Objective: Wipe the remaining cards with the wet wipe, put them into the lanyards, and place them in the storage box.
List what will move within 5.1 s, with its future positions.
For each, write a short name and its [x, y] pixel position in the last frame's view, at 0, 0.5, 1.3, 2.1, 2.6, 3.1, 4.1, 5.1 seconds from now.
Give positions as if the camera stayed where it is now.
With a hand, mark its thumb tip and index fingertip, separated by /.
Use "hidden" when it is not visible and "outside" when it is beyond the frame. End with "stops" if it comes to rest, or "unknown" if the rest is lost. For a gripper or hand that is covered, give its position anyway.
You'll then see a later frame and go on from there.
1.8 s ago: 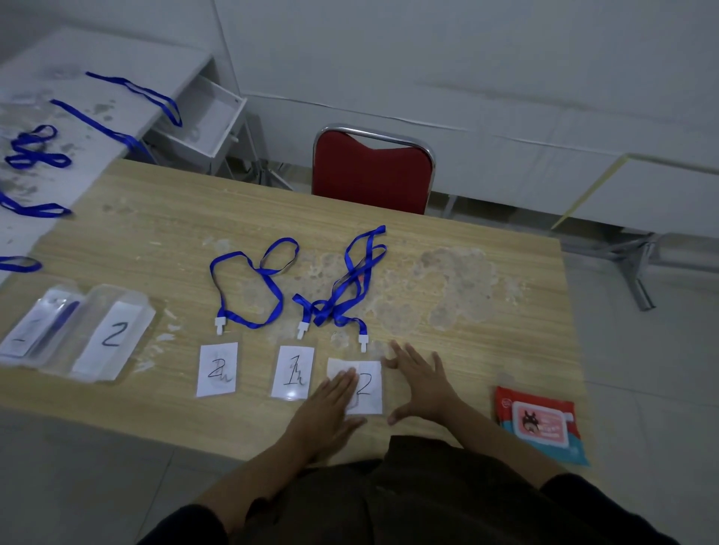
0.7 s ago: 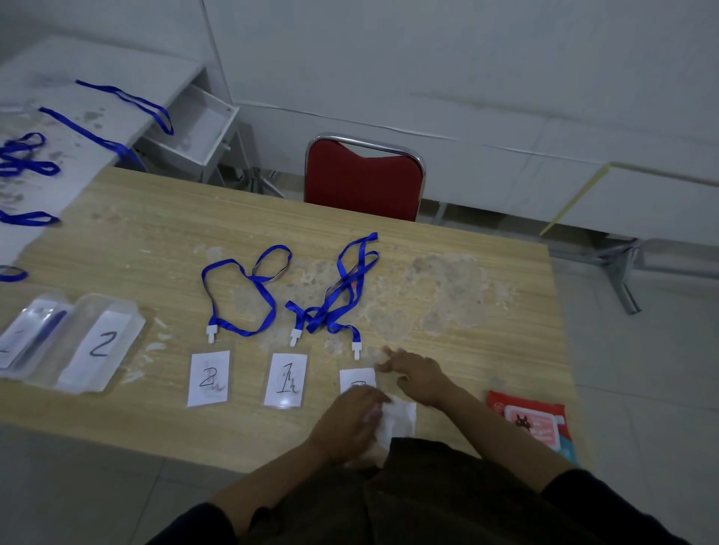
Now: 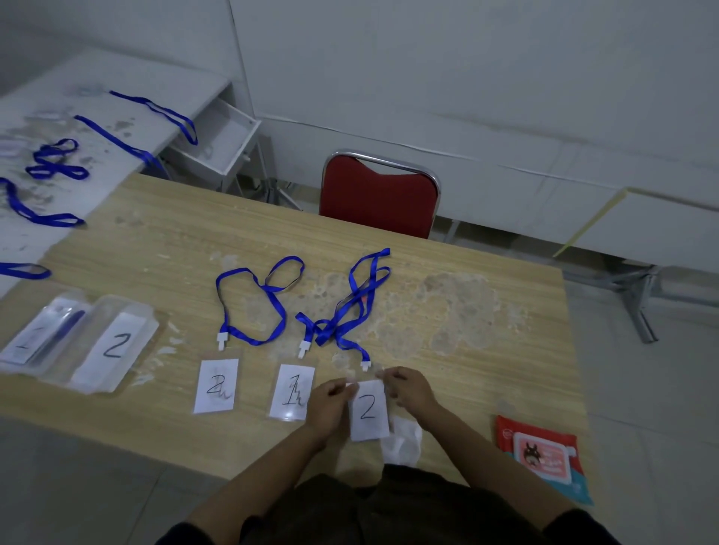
card marked 2 in badge holder with blue lanyard: [368, 409] [354, 393] [362, 361] [333, 284] [348, 347] [367, 365] [368, 372] [369, 383]
white wet wipe: [402, 442] [380, 435] [400, 439] stops
left hand: [354, 385]/[355, 383] [352, 369]/[351, 366] [357, 333]/[360, 335] [310, 256]/[314, 254] [360, 312]/[368, 316] [384, 330]/[384, 313] [377, 338]/[373, 351] [378, 349]/[377, 358]
right hand: [384, 375]/[381, 383] [378, 419]/[375, 409] [383, 316]/[360, 322] [365, 371]/[351, 383] [409, 324]/[416, 353] [413, 300]/[411, 328] [394, 311]/[402, 336] [401, 307]/[407, 337]

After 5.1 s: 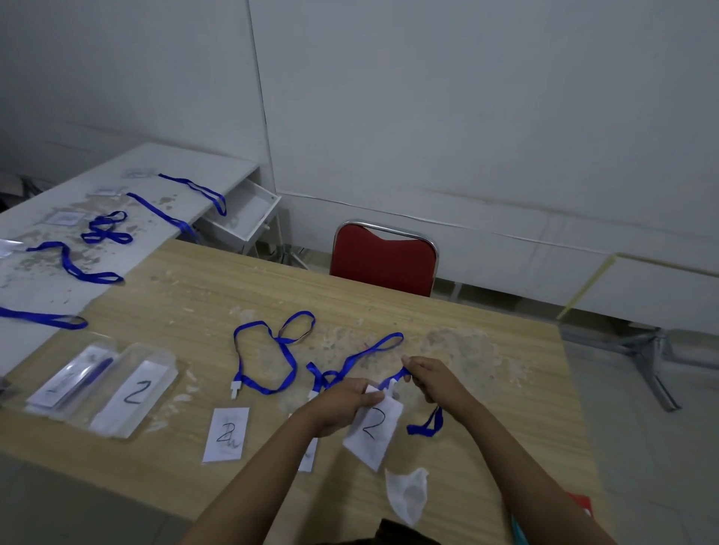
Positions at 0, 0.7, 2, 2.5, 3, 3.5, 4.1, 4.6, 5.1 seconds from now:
card marked 2 in badge holder with blue lanyard: [374, 427] [361, 357] [345, 393] [290, 401] [200, 370] [134, 381] [124, 392] stops
left hand: [382, 393]/[381, 402] [342, 338]/[352, 332] [322, 373]/[338, 369] [271, 379]/[284, 376] [197, 348]/[205, 354] [131, 357]/[150, 366] [116, 374]/[119, 380] [113, 375]/[106, 378] [117, 380]/[127, 379]
right hand: [403, 353]/[408, 381] [386, 390]/[375, 403] [372, 397]/[359, 391] [317, 404]/[306, 402] [211, 349]/[203, 353] [141, 370]/[141, 366] [135, 386]/[140, 384] [142, 391]/[145, 389] [132, 385]/[122, 384]

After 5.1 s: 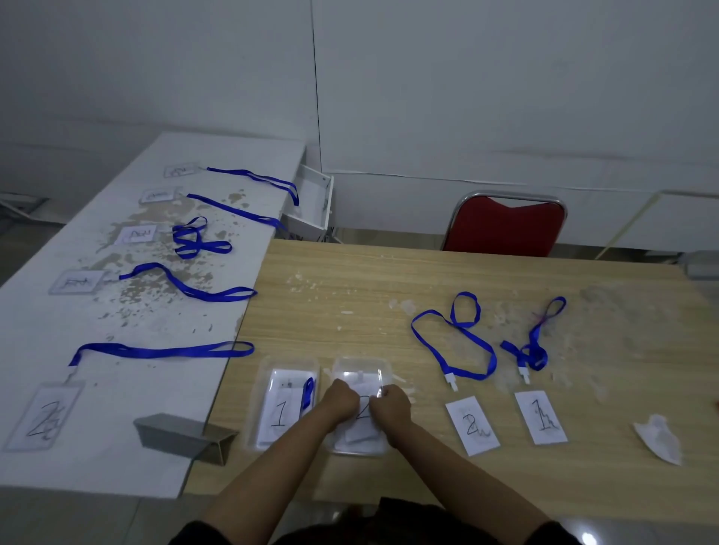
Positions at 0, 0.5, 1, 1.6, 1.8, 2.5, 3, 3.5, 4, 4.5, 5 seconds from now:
left hand: [349, 399]/[347, 396] [361, 397]/[365, 398] [358, 401]/[357, 394] [368, 418]/[356, 403] [368, 408]/[353, 390] [383, 418]/[346, 389] [390, 411]/[346, 383] [383, 416]/[342, 385] [383, 422]/[346, 386] [386, 427]/[349, 379] [382, 424]/[352, 378]
right hand: [374, 401]/[374, 402] [375, 389]/[372, 393] [369, 400]/[378, 389] [381, 391]/[378, 391] [382, 392]/[377, 371] [392, 384]/[383, 384] [389, 377]/[382, 383] [375, 383]/[378, 380] [368, 395]/[361, 371] [359, 386]/[369, 380] [375, 372]/[369, 364]

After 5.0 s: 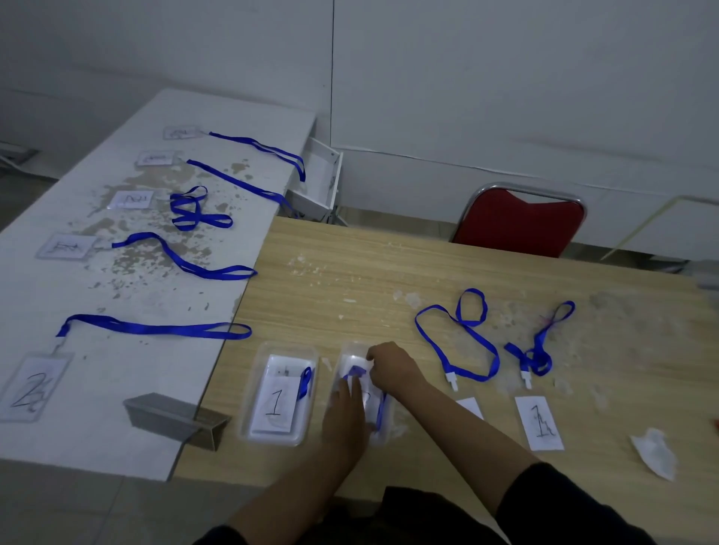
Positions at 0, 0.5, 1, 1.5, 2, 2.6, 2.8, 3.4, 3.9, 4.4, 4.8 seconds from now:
white wet wipe: [655, 453] [655, 453] [655, 453] [655, 453] [653, 446] [589, 397] [575, 393] [557, 403] [555, 399] [548, 407] [556, 398]
left hand: [379, 420]/[352, 370] [333, 393]/[337, 368] [330, 401]/[331, 380] [407, 381]/[405, 350] [528, 419]/[532, 414] [552, 441]/[519, 391] [536, 446]/[516, 392] stops
right hand: [376, 366]/[370, 357] [391, 369]/[388, 374] [386, 383]/[377, 377] [450, 383]/[441, 378] [633, 449]/[640, 439] [583, 394]/[586, 395] [553, 414]/[547, 418] [562, 441]/[540, 418] [559, 422]/[537, 399] [566, 454]/[540, 423] [558, 433]/[531, 403]

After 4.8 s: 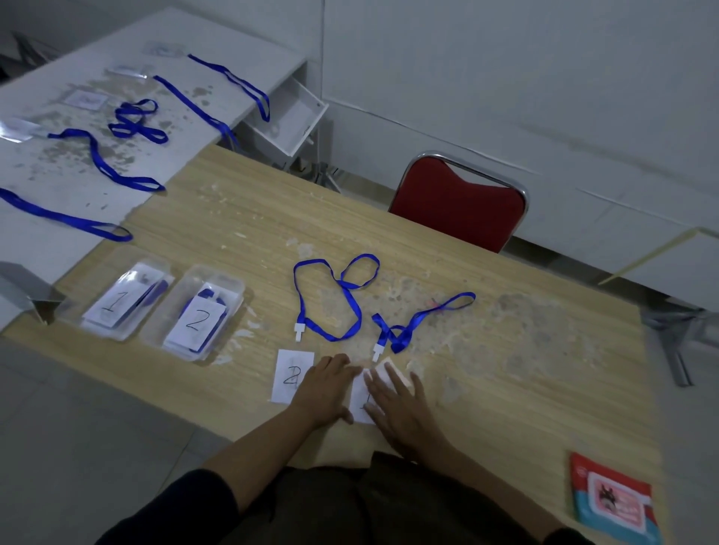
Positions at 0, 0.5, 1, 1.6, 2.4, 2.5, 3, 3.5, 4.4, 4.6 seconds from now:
white wet wipe: [386, 374] [398, 391] [394, 389] [379, 378] [375, 385] [376, 379] [384, 400] [401, 388] [399, 396] [395, 386]
right hand: [370, 406]/[369, 375] [387, 433]/[387, 414] [378, 422]/[376, 393] [369, 414]/[367, 382] [361, 425]/[359, 388] [364, 410]/[364, 374] [364, 437]/[358, 408] [388, 425]/[383, 391] [384, 433]/[378, 403] [381, 408]/[377, 378]

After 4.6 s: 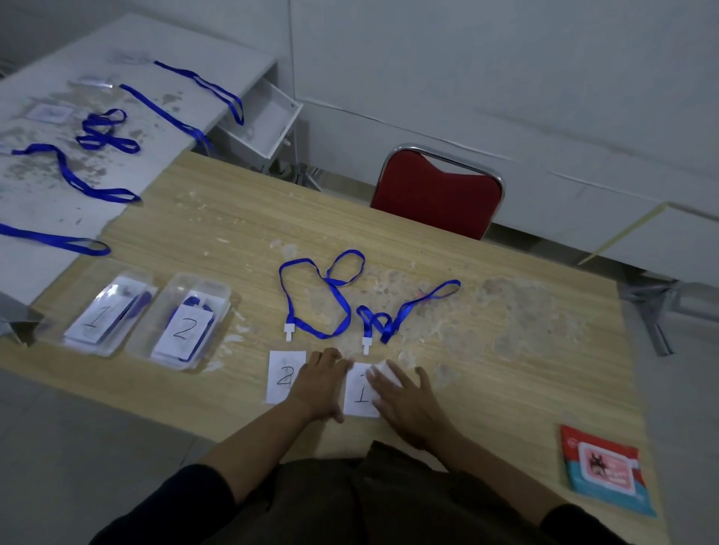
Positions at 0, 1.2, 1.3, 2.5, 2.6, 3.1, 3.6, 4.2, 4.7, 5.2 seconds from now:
card marked 1 in badge holder with blue lanyard: [363, 390] [363, 390] [363, 389] [406, 243] [404, 229] [380, 190] [386, 278] [407, 315] [418, 294] [400, 243]
white wet wipe: [386, 374] [457, 377] [466, 395] stops
left hand: [346, 416]/[350, 356] [349, 373]/[341, 363] [351, 371]/[342, 363] [391, 213]/[400, 218] [382, 198]/[390, 202] [359, 156]/[368, 161] [404, 239]/[406, 253] [432, 278]/[431, 284] [424, 256]/[436, 262] [384, 212]/[398, 211]
right hand: [376, 399]/[371, 371] [419, 391]/[415, 380] [395, 392]/[392, 380] [425, 270]/[406, 275] [417, 278]/[406, 299] [406, 339]/[385, 333] [477, 283]/[467, 297] [496, 230]/[483, 238] [472, 238]/[449, 241] [423, 298]/[398, 295]

